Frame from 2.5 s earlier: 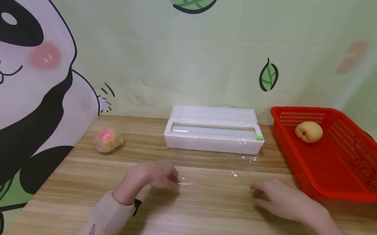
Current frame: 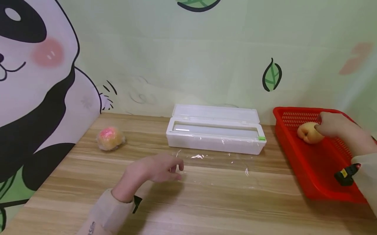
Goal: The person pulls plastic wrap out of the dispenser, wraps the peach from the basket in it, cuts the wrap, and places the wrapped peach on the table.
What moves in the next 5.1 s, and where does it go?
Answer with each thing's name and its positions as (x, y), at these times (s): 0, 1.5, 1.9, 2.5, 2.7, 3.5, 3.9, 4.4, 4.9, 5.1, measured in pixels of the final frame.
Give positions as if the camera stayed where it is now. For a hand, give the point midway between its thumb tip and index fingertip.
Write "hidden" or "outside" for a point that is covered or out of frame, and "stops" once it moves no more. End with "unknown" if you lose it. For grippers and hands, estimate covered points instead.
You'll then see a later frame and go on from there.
yellow peach with pink blush: (310, 133) hidden (308, 133) (303, 116) (294, 120) (233, 159) (218, 168) stops
clear plastic wrap sheet: (217, 168) (217, 168) (217, 168) (217, 168) (217, 168) (217, 168) (217, 168) (217, 168) (217, 168) (227, 154)
left hand: (179, 170) (180, 170) (180, 170) (182, 169) (183, 169) (197, 162) (202, 159) (208, 165) stops

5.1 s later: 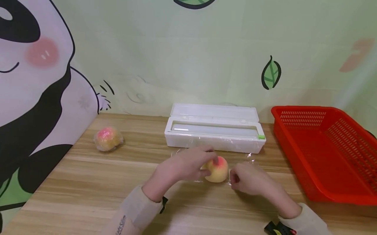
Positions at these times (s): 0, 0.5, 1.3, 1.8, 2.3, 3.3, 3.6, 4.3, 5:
yellow peach with pink blush: (216, 169) (217, 163) (218, 157) (217, 153) (217, 150) (215, 144) (217, 140) (220, 138) (219, 135)
clear plastic wrap sheet: (225, 155) (223, 150) (220, 147) (222, 147) (223, 145) (216, 145) (213, 144) (223, 138) (220, 136)
left hand: (209, 166) (213, 164) (212, 153) (209, 149) (211, 144) (211, 133) (207, 127) (215, 141) (212, 135)
right hand: (229, 179) (227, 165) (227, 159) (228, 155) (225, 151) (215, 145) (217, 141) (217, 139) (217, 136)

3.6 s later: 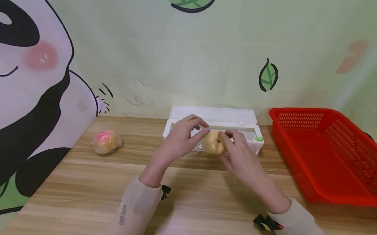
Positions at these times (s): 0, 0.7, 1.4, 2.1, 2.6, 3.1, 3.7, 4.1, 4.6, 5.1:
yellow peach with pink blush: (215, 142) (219, 140) (218, 137) (216, 134) (211, 132) (212, 129) (212, 127) (211, 123) stops
clear plastic wrap sheet: (209, 146) (218, 141) (216, 139) (214, 136) (210, 134) (201, 133) (201, 130) (200, 128) stops
left hand: (206, 129) (213, 143) (210, 137) (211, 131) (207, 128) (178, 117) (174, 133) (176, 136) stops
right hand: (215, 143) (216, 141) (215, 138) (213, 139) (209, 136) (209, 131) (209, 127) (209, 124) (209, 121) (209, 120)

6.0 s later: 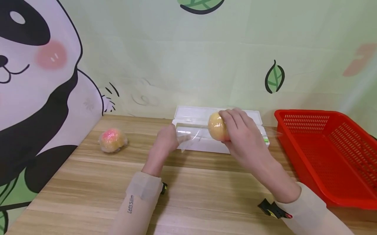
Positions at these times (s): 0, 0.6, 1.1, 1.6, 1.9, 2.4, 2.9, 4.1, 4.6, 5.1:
yellow peach with pink blush: (219, 126) (221, 128) (224, 137) (222, 156) (221, 163) (219, 166) (220, 164) (221, 154) (220, 149) (221, 145)
clear plastic wrap sheet: (205, 131) (204, 134) (205, 141) (205, 153) (204, 156) (203, 157) (206, 159) (210, 155) (213, 150) (212, 145)
left hand: (183, 137) (181, 135) (182, 137) (173, 134) (172, 131) (176, 125) (210, 154) (211, 147) (211, 139) (208, 142)
right hand: (217, 126) (217, 128) (219, 138) (217, 155) (215, 161) (212, 164) (211, 161) (219, 152) (219, 147) (222, 142)

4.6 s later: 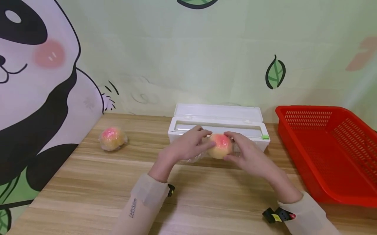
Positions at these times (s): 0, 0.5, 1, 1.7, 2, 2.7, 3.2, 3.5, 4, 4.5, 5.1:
yellow peach with pink blush: (220, 146) (221, 142) (221, 139) (220, 139) (221, 138) (222, 135) (220, 131) (219, 130) (218, 128) stops
clear plastic wrap sheet: (212, 148) (212, 142) (211, 140) (210, 139) (210, 139) (219, 137) (216, 133) (214, 133) (210, 132) (207, 130) (205, 130)
left hand: (210, 137) (207, 140) (203, 135) (200, 134) (202, 133) (214, 135) (212, 131) (211, 130) (206, 130) (198, 128) (181, 126)
right hand: (218, 144) (221, 139) (222, 137) (223, 136) (224, 134) (226, 135) (219, 140) (218, 137) (214, 134) (214, 132) (213, 130)

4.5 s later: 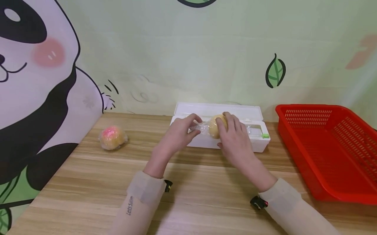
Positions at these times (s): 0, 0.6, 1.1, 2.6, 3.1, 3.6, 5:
yellow peach with pink blush: (219, 127) (218, 125) (218, 125) (219, 119) (220, 117) (222, 118) (225, 121)
clear plastic wrap sheet: (207, 129) (205, 129) (205, 128) (205, 120) stops
left hand: (198, 127) (182, 125) stops
right hand: (214, 131) (213, 129) (213, 127) (215, 119) (216, 117) (217, 118) (220, 122)

